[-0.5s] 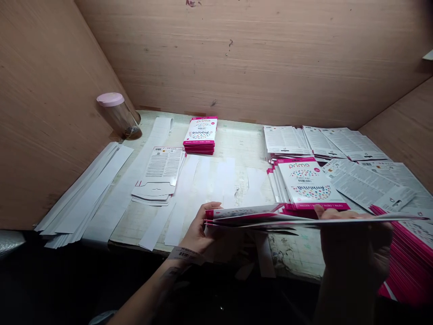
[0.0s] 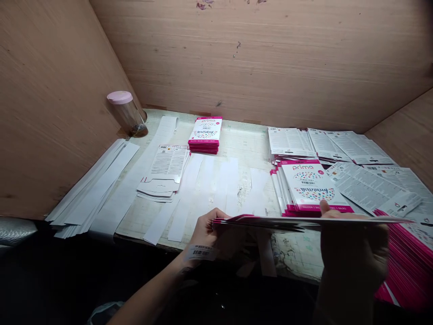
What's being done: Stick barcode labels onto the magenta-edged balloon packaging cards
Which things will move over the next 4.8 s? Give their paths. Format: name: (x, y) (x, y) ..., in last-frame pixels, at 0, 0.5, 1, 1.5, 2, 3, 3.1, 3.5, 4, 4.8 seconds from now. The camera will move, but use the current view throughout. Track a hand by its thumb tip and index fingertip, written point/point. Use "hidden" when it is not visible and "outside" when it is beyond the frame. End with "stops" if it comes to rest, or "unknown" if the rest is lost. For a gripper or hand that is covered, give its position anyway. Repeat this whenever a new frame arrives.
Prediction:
stack of magenta-edged balloon cards: (298, 222) (255, 215) (251, 223) (251, 235) (217, 199) (220, 204) stops
white paper strip: (231, 183) (231, 183) (231, 183) (231, 183) (227, 177) (221, 168) (221, 168) (217, 192) (214, 208) (212, 209)
white barcode label: (201, 253) (196, 252) (193, 251) (192, 252) (171, 212) (173, 230) stops
left hand: (231, 224)/(227, 223) (232, 228)/(222, 198) (226, 227)/(221, 222) (230, 228)/(224, 217) (203, 194)/(194, 176) (211, 224)/(215, 202) (211, 224)/(215, 201) (210, 221)/(217, 192) (210, 223)/(220, 198) (207, 220)/(220, 201)

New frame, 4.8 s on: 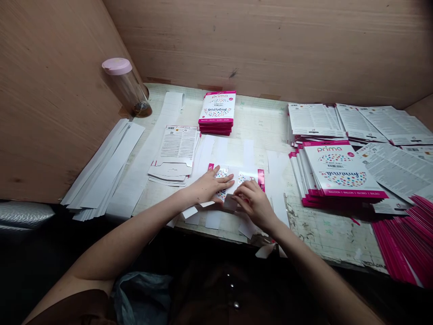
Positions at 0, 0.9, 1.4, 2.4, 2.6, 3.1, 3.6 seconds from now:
white paper strip: (231, 194) (233, 191) (233, 192) (232, 183) (231, 186) (234, 179) (232, 181)
white barcode label: (190, 212) (191, 211) (190, 213) (211, 211) (214, 228) (232, 182) (232, 188)
left hand: (222, 204)/(236, 185) (226, 203)/(235, 175) (225, 205)/(229, 197) (225, 192)/(233, 168) (227, 195)/(233, 168) (224, 193)/(233, 167) (225, 186)/(232, 170)
right hand: (234, 196)/(234, 200) (233, 186)/(235, 190) (234, 188)/(237, 192) (217, 214)/(210, 218) (225, 219)/(218, 223) (231, 187)/(233, 184) (232, 194)/(239, 179)

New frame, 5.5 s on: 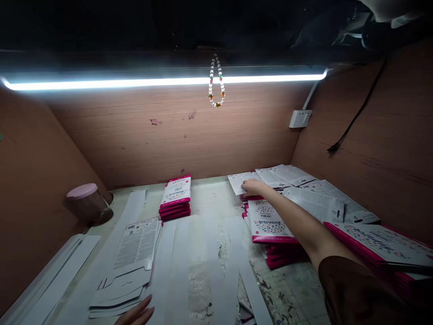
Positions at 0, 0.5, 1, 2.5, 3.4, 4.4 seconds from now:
stack of magenta-edged balloon cards: (269, 219) (269, 219) (269, 219) (269, 219) (269, 219) (204, 197)
stack of magenta-edged balloon cards: (244, 182) (249, 165) (277, 194) (238, 312) (236, 306) (239, 315)
right hand: (244, 196)/(245, 190) (258, 167)/(257, 167) (306, 211)/(322, 232) (239, 202)/(240, 192) (277, 263)/(265, 262) (211, 210)/(209, 202)

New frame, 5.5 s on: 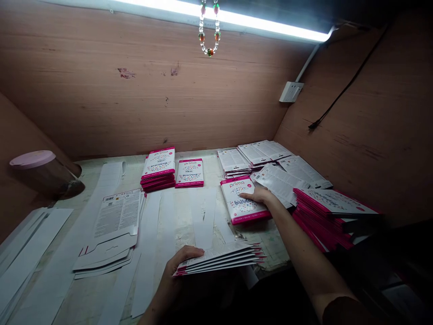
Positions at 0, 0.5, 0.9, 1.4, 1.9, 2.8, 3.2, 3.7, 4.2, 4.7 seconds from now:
stack of magenta-edged balloon cards: (220, 259) (222, 258) (222, 255) (223, 247) (226, 252) (218, 255) (206, 241) (203, 229) (199, 229) (201, 226)
pile of banded balloon card bundles: hidden (245, 198) (194, 163) (189, 167) stops
white paper strip: hidden hidden hidden (211, 215) (211, 215) (211, 215) (204, 206) (198, 198) (193, 191) (197, 228)
white barcode label: hidden hidden hidden hidden hidden hidden outside (157, 292) (159, 293) (161, 288)
left hand: (198, 262)/(203, 258) (199, 262)/(204, 258) (200, 260)/(203, 256) (199, 254)/(199, 246) (198, 258)/(197, 253) (181, 270)/(179, 263) (191, 255)/(167, 222) (197, 256)/(197, 232) (197, 256)/(197, 233) (197, 253)/(200, 226)

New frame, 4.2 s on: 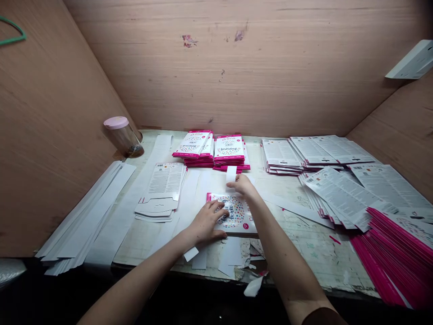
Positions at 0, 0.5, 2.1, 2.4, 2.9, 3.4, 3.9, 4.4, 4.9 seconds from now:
white paper strip: (231, 176) (232, 213) (232, 211) (233, 213) (234, 217) (233, 221) (235, 222) (234, 227) (235, 224)
white barcode label: (191, 254) (192, 251) (202, 247) (209, 250) (233, 205) (234, 199) (236, 199) (234, 215) (237, 206)
left hand: (227, 237)/(229, 217) (226, 235)/(233, 211) (228, 219)/(231, 201) (229, 225)/(232, 203) (228, 224)/(230, 201) (230, 224)/(232, 196) (229, 224)/(231, 193) (229, 225)/(233, 200) (230, 225)/(229, 197)
right hand: (226, 182)/(228, 180) (236, 230)/(231, 228) (213, 247)/(206, 245) (208, 269)/(203, 274) (233, 207)/(238, 208) (234, 203)/(236, 198) (239, 201)/(240, 203) (237, 214)/(236, 219) (236, 200)/(241, 201)

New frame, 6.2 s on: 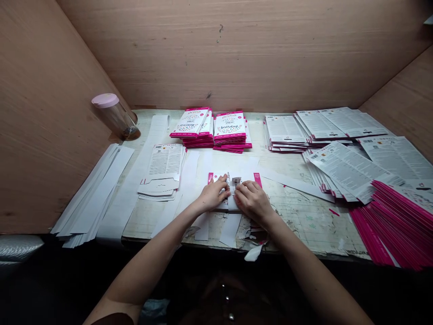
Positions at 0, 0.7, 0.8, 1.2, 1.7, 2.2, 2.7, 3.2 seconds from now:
right hand: (235, 195)/(234, 195) (237, 190)/(235, 193) (238, 189)/(236, 192) (239, 182)/(240, 186) (242, 181)/(240, 184) (240, 187)/(237, 190) (237, 188)/(237, 194) (243, 176)/(243, 180)

